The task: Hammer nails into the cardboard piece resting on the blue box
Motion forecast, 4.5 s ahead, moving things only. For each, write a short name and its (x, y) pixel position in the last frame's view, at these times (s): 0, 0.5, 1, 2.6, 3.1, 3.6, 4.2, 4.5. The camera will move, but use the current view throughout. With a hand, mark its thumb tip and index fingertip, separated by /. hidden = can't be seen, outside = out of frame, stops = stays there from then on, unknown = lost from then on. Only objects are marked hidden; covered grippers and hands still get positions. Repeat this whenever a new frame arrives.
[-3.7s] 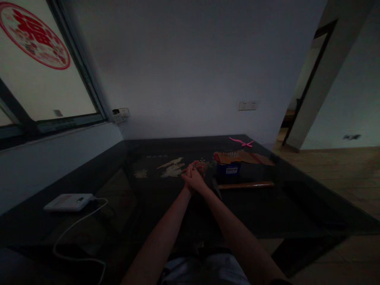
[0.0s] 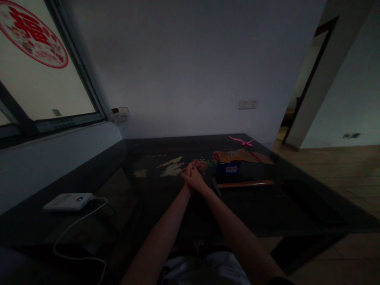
right hand: (183, 174)/(182, 171) (183, 174)/(183, 171) (183, 174)/(183, 171) (183, 174)/(182, 171) (183, 175)/(184, 166) (199, 169)/(199, 159) (237, 157)/(244, 152) (234, 158)/(239, 154)

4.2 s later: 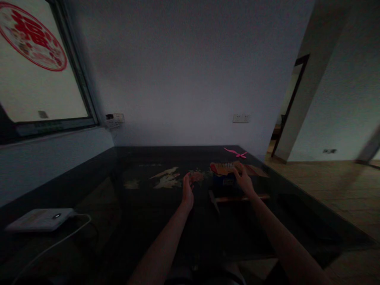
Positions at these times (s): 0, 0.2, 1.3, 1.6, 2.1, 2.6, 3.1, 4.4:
brown cardboard piece with red print: (237, 169) (237, 171) (205, 171) (205, 174) (206, 174) (206, 177) (207, 176) (203, 177)
blue box: (225, 180) (225, 182) (194, 189) (194, 192) stops
left hand: (187, 176)/(190, 173) (188, 176)/(191, 174) (187, 174)/(188, 171) (187, 176)/(186, 175) (187, 176)/(186, 175) (187, 176)/(187, 175) (187, 174)/(187, 174) (133, 197)/(133, 197)
right hand: (234, 170)/(240, 164) (231, 171)/(235, 167) (198, 178)/(202, 171) (199, 181)/(202, 173) (196, 172)/(199, 165) (193, 178)/(196, 170) stops

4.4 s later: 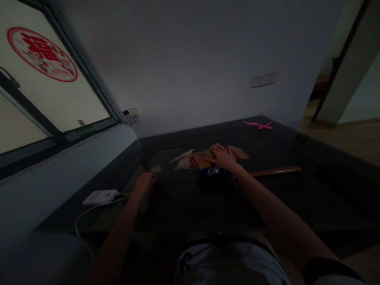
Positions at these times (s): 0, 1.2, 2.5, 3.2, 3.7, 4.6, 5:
small metal nail: hidden hidden (204, 150) (160, 176) (160, 176) (161, 186) (161, 186)
left hand: (157, 179)/(157, 179) (166, 164)/(168, 161) (192, 150)/(193, 152) (158, 176)/(157, 177) (156, 176)/(155, 175) (155, 174)/(156, 173) (181, 159)/(183, 158)

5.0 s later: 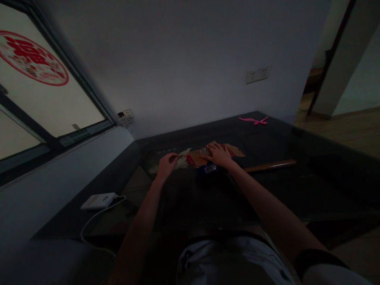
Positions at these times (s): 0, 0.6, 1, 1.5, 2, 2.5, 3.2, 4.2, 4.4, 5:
small metal nail: hidden (203, 149) (180, 155) (154, 182) (154, 181) (154, 181) (154, 181) hidden hidden (155, 181)
left hand: (177, 158)/(179, 157) (204, 149)/(203, 150) (181, 156)/(181, 158) (152, 185)/(150, 191) (153, 186)/(155, 186) (151, 187)/(152, 186) (152, 185)/(153, 184) (167, 183)/(167, 183) (166, 182)/(169, 182) (152, 187)/(155, 186)

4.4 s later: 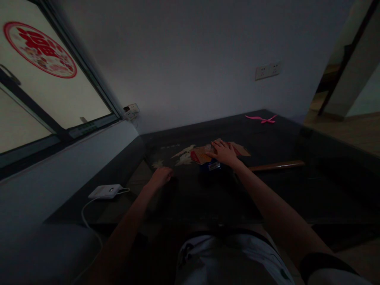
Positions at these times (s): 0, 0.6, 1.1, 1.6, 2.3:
left hand: (169, 177)/(172, 177) (156, 181)/(158, 181) (162, 176)/(163, 174) stops

